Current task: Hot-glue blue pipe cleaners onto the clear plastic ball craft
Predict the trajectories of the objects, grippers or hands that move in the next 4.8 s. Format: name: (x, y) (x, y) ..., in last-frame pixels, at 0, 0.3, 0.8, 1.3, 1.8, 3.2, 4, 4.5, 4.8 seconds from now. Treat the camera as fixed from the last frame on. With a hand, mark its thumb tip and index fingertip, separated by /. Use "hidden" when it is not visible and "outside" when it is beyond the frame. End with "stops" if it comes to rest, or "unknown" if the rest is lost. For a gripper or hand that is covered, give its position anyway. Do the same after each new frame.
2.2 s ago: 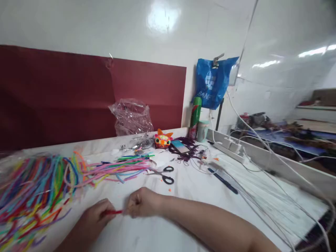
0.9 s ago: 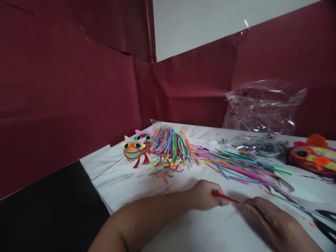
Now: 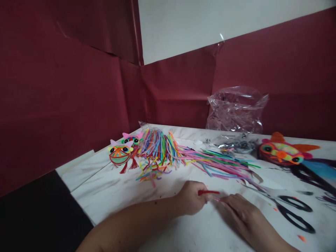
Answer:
short red pipe cleaner: (209, 192) (195, 173) (192, 175) (190, 177) stops
short pink pipe cleaner: (216, 200) (212, 186) (216, 193) (217, 196) (215, 191) (218, 190) (218, 190) (216, 193) (219, 193)
left hand: (213, 200)/(209, 205) (194, 179)/(198, 183) (210, 189)/(210, 195) (204, 192)/(211, 193) (211, 193)/(213, 194) (210, 187)/(208, 196) (213, 192)/(209, 199) stops
right hand: (222, 205)/(221, 214) (224, 192)/(233, 211) (219, 197)/(227, 211) (224, 200)/(223, 210) (220, 197)/(225, 208) (230, 195)/(218, 190) (224, 192)/(221, 198) (224, 193)/(219, 197) (223, 195)/(229, 211)

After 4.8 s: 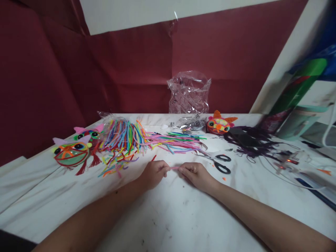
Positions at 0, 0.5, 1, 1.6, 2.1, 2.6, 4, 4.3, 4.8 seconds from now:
short pink pipe cleaner: (174, 168) (171, 168) (168, 167) (170, 168) (169, 168) (165, 182) hidden hidden hidden
left hand: (168, 169)/(167, 176) (165, 164)/(165, 171) (140, 156)/(139, 156) (118, 155)/(116, 151) (121, 151)/(119, 148) (158, 158)/(159, 159) (134, 156)/(134, 156) (146, 158)/(149, 157) (165, 141)/(167, 143)
right hand: (176, 169)/(181, 179) (180, 169)/(185, 179) (178, 169)/(182, 177) (179, 169)/(183, 178) (178, 168)/(182, 177) (179, 170)/(174, 159) (181, 168)/(180, 172) stops

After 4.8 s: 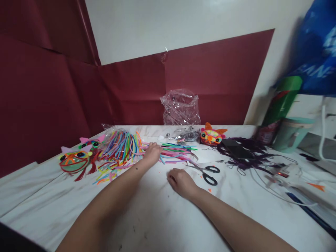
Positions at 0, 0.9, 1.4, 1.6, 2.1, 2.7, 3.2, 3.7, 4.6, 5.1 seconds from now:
black-handled scissors: (204, 172) (204, 172) (204, 172) (204, 172) (204, 172) (198, 163) (208, 167) (220, 171) stops
left hand: (160, 152)/(161, 154) (167, 160)/(168, 150) (165, 144)/(167, 144) (167, 148)/(167, 146) (165, 152)/(169, 147) (156, 165)/(158, 163) (158, 166)/(157, 169) (159, 167)/(158, 168) (146, 166)/(149, 170) (147, 161)/(148, 154)
right hand: (170, 178)/(169, 181) (170, 178)/(169, 178) (169, 177)/(169, 177) (170, 177)/(169, 178) (170, 177)/(169, 177) (189, 166)/(191, 162) (209, 163)/(211, 157) (189, 164)/(191, 159) (210, 148)/(212, 147) (221, 151)/(220, 148)

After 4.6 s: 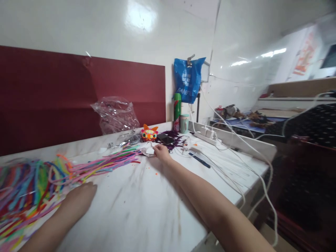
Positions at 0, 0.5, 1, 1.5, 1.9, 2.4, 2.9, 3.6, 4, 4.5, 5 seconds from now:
long pink pipe cleaner: hidden hidden hidden (100, 175) (110, 180) (115, 174) (117, 173) (112, 169) (105, 170) (113, 174) (112, 172)
left hand: (87, 195)/(93, 198) (87, 187)/(88, 178) (87, 190)/(89, 187) (90, 177)/(94, 171) (102, 184)/(104, 190) (94, 184)/(95, 191) (89, 185)/(88, 191) (77, 186)/(71, 192) (71, 188)/(65, 195) (106, 184)/(104, 173) (102, 180)/(99, 192)
right hand: (151, 146)/(152, 144) (158, 145)/(157, 143) (125, 159)/(122, 162) (106, 171)/(108, 174) (119, 180)/(118, 183) (133, 166)/(132, 171) (135, 162)/(138, 164) (137, 156)/(145, 161) (136, 157)/(144, 162) (126, 159)/(136, 164) (123, 163)/(121, 160)

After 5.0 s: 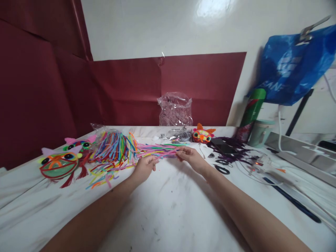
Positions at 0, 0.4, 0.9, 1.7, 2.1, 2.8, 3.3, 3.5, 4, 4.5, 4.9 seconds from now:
left hand: (158, 160)/(154, 168) (160, 162)/(157, 171) (159, 163)/(160, 162) (159, 164)/(161, 165) (153, 161)/(154, 165) (148, 162)/(148, 165) (148, 163)/(148, 166) (148, 161)/(149, 165) (147, 157)/(143, 162) (141, 157)/(139, 161) (140, 158)/(140, 160)
right hand: (177, 152)/(175, 150) (176, 151)/(175, 150) (183, 146)/(180, 146) (166, 163)/(165, 165) (174, 162)/(174, 166) (175, 162)/(176, 163) (180, 159)/(180, 162) (179, 164)/(179, 165) (181, 159)/(181, 157) (187, 156)/(186, 154) (189, 155)/(189, 153)

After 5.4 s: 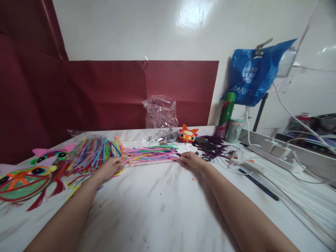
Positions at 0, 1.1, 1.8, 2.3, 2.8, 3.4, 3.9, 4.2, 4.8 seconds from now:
long pink pipe cleaner: (152, 158) (150, 156) (153, 158) (148, 167) stops
red and yellow pipe cleaner pieces: hidden hidden hidden (108, 238) (108, 238) (111, 208) (99, 179) hidden hidden
left hand: (125, 166)/(121, 169) (126, 163)/(125, 161) (135, 161)/(137, 164) (147, 168)/(149, 172) (132, 154)/(135, 156) (106, 212)/(102, 221) (103, 176)/(104, 179) (140, 245)/(140, 232) (125, 226)/(128, 228)
right hand: (177, 158)/(180, 162) (174, 151)/(181, 157) (169, 156)/(176, 163) (158, 165)/(165, 171) (169, 161)/(175, 167) (171, 161)/(171, 160) (171, 162)/(171, 163) stops

